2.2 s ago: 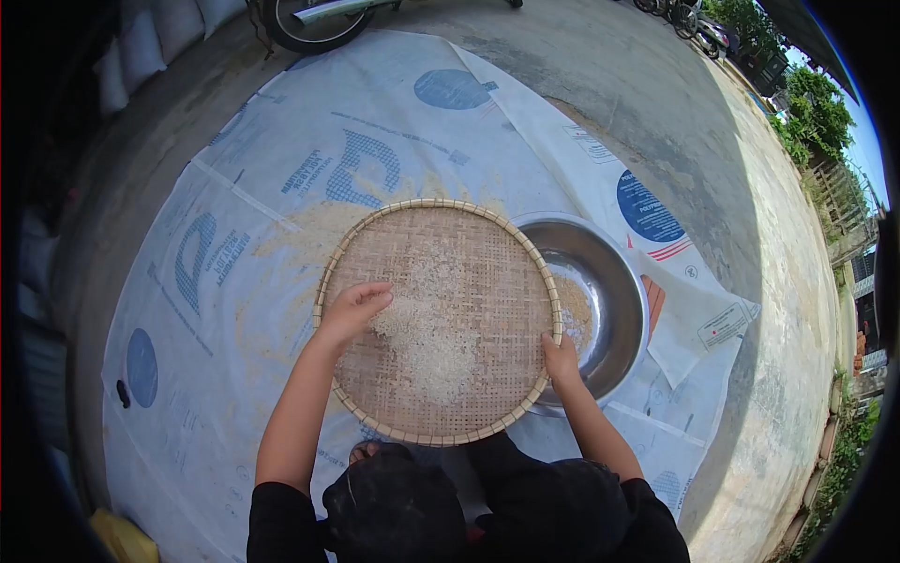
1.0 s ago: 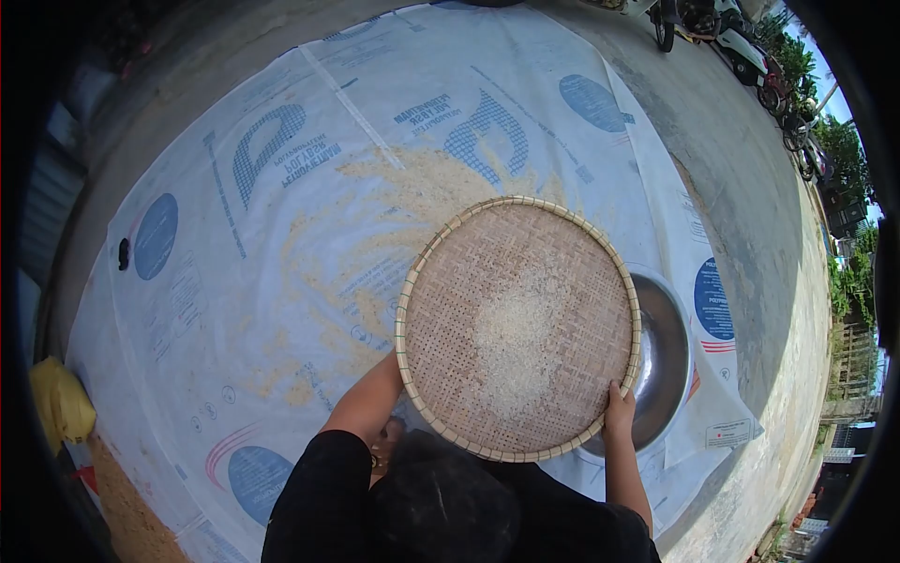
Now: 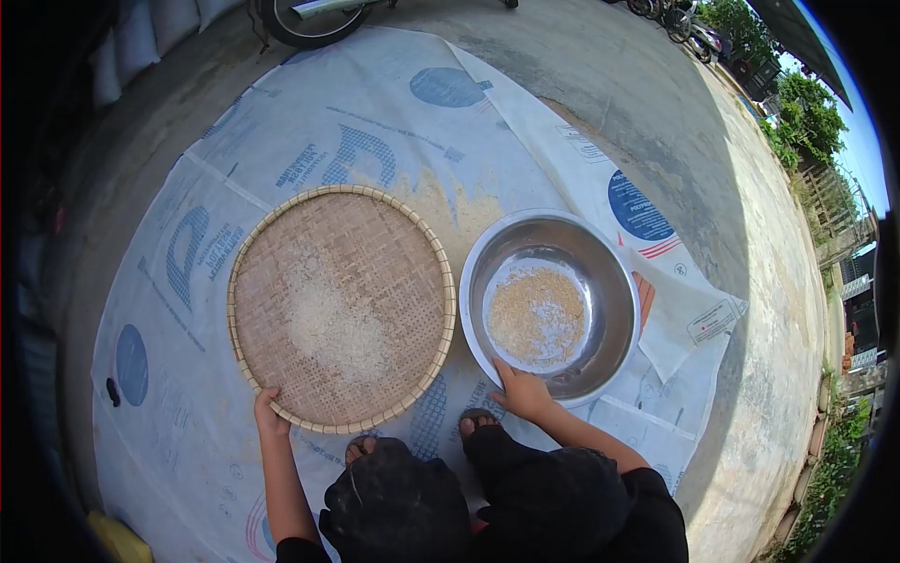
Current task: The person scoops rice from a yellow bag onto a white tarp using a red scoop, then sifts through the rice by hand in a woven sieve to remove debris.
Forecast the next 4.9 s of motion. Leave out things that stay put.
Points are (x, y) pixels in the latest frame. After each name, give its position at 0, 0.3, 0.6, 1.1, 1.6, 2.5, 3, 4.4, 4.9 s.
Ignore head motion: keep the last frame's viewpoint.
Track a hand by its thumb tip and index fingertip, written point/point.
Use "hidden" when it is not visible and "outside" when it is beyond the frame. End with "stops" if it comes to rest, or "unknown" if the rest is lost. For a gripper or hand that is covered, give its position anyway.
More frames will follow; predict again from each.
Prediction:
round woven bamboo sieve: (340, 308) (289, 284) (297, 279) (295, 271) (311, 266) (330, 315) (371, 304) (398, 296) (389, 299)
stainless steel basin: (548, 308) (569, 269) (546, 251) (524, 261) (562, 286) (557, 256) stops
left hand: (274, 391)/(278, 370) (249, 387)/(251, 366) (253, 382)/(254, 360) (243, 380)/(244, 356) (243, 373)/(246, 347) (211, 370)/(230, 343) (289, 493)/(289, 479) (253, 284)/(283, 288) (289, 333)/(291, 322)
right hand: (495, 392)/(500, 365) (544, 339)/(540, 333) (532, 323)/(529, 320) (518, 344)/(515, 339) (559, 376)/(556, 371) (504, 248)/(511, 247) (502, 309)/(497, 297) (526, 295)/(522, 281) (511, 257)/(511, 269)

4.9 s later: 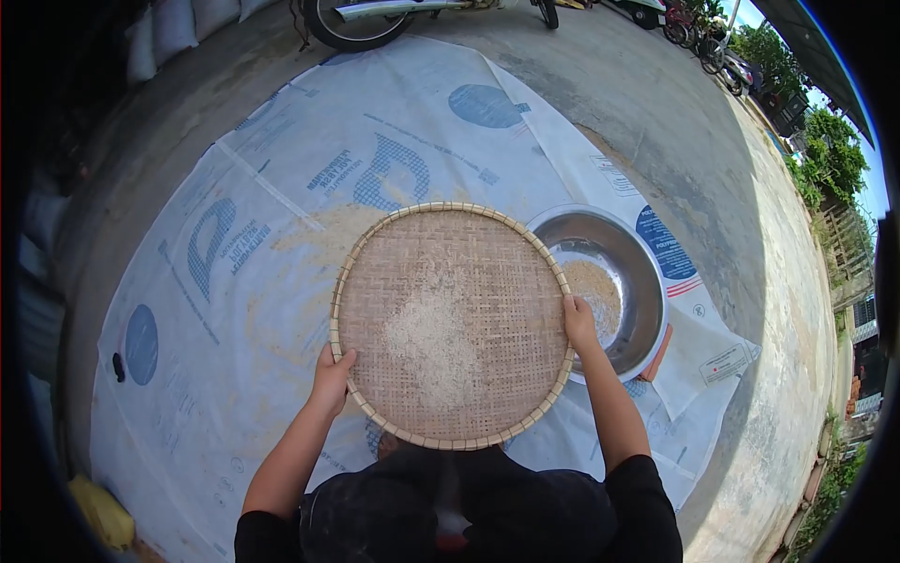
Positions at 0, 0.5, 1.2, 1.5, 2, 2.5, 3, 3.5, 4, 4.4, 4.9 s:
round woven bamboo sieve: (451, 325) (430, 314) (431, 306) (435, 312) (453, 314) (454, 315) (460, 317) (463, 318) stops
left hand: (348, 349)/(349, 338) (330, 333)/(330, 323) (328, 317)/(327, 308) (333, 320)/(333, 317) (354, 328)/(350, 332) (355, 292)/(347, 293) (355, 305)/(360, 307) (357, 296)/(362, 307) stops
right hand: (565, 296)/(561, 305) (544, 290)/(547, 296) (540, 297)/(549, 306) (543, 300)/(550, 307) (554, 294)/(559, 301) (553, 296)/(558, 301) (489, 315)/(491, 306) (481, 322)/(484, 319) (585, 297)/(592, 285) (516, 330)/(516, 324) (515, 327)/(516, 323)

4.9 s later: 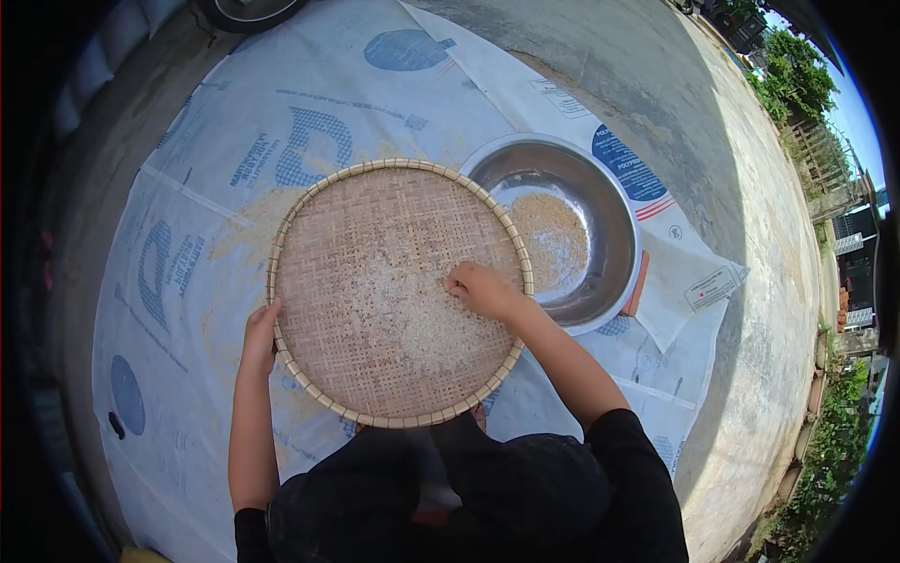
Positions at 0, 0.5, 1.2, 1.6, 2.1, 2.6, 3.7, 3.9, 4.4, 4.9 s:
left hand: (277, 299)/(286, 306) (279, 300)/(287, 307) (356, 259)/(358, 245) (378, 269)/(376, 261) (385, 275)/(385, 268) (511, 204)/(514, 180) (382, 338)/(384, 335) (381, 334)/(382, 329) stops
right hand: (455, 291)/(456, 287) (555, 243)/(570, 225) (516, 253)/(525, 236) stops

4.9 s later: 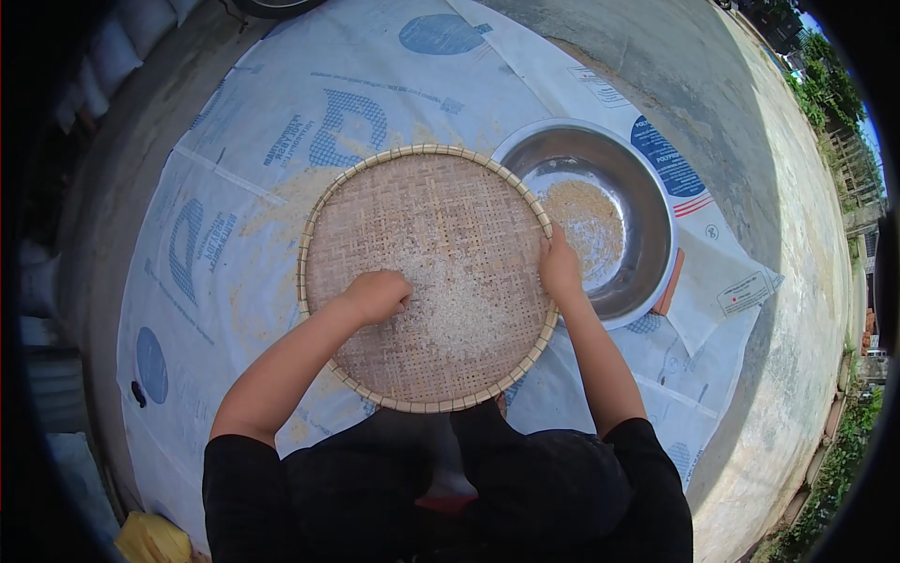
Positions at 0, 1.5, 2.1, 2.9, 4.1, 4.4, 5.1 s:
left hand: (397, 309)/(397, 306) (405, 316)/(406, 311) (405, 315)/(408, 308) (431, 314)/(432, 309) (352, 292)/(349, 285) (348, 311)/(345, 302) (358, 328)/(356, 322)

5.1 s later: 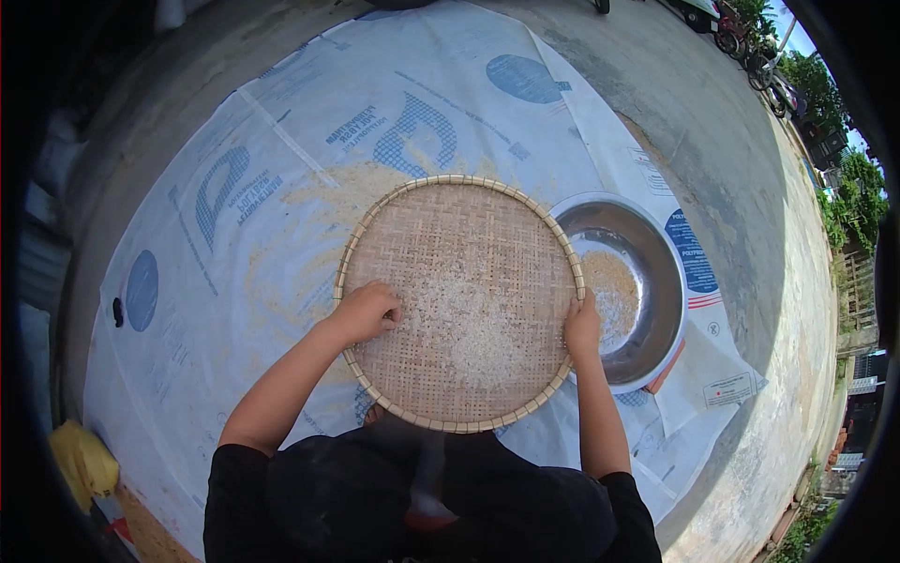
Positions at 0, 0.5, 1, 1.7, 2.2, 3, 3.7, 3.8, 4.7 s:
left hand: (390, 328)/(390, 322) (392, 326)/(392, 323) (398, 323)/(396, 322) (349, 256)/(338, 246) (357, 271)/(361, 272) (356, 271)/(361, 273) (357, 269)/(360, 269) (357, 270)/(360, 269) (329, 253)/(333, 264)
right hand: (575, 301)/(587, 288) (576, 300)/(587, 288) (576, 301)/(586, 287) (575, 301)/(587, 289) (507, 327)/(512, 314) (605, 296)/(613, 288) (519, 340)/(525, 335) (553, 316)/(561, 313) (570, 292)/(575, 291)

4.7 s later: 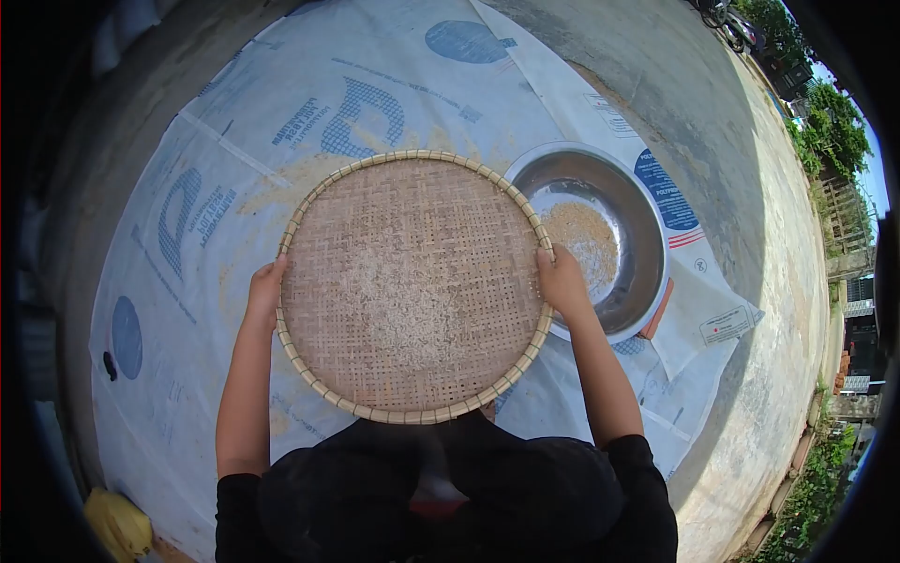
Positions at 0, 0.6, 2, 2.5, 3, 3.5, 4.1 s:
left hand: (287, 256)/(295, 266) (302, 262)/(309, 270) stops
right hand: (543, 249)/(549, 247) (549, 260)/(557, 255) (488, 298)/(487, 284) (478, 294)/(483, 290) (496, 279)/(499, 275) (475, 291)/(474, 277) (461, 300)/(461, 294)

